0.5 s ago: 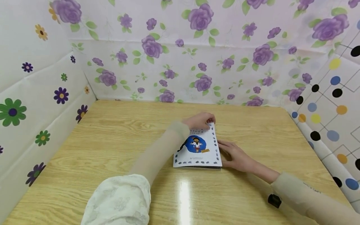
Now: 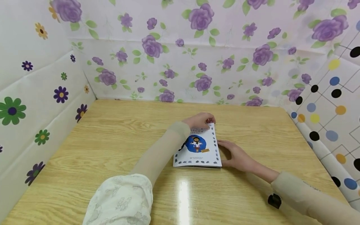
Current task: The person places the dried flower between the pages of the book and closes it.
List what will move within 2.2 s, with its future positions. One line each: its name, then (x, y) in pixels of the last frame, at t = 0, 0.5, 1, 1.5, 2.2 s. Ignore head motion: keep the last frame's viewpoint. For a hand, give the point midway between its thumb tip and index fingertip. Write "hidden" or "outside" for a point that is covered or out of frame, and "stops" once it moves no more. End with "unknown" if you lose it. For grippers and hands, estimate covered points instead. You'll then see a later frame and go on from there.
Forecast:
left hand: (210, 125) (210, 125) (210, 125) (205, 129) (197, 126)

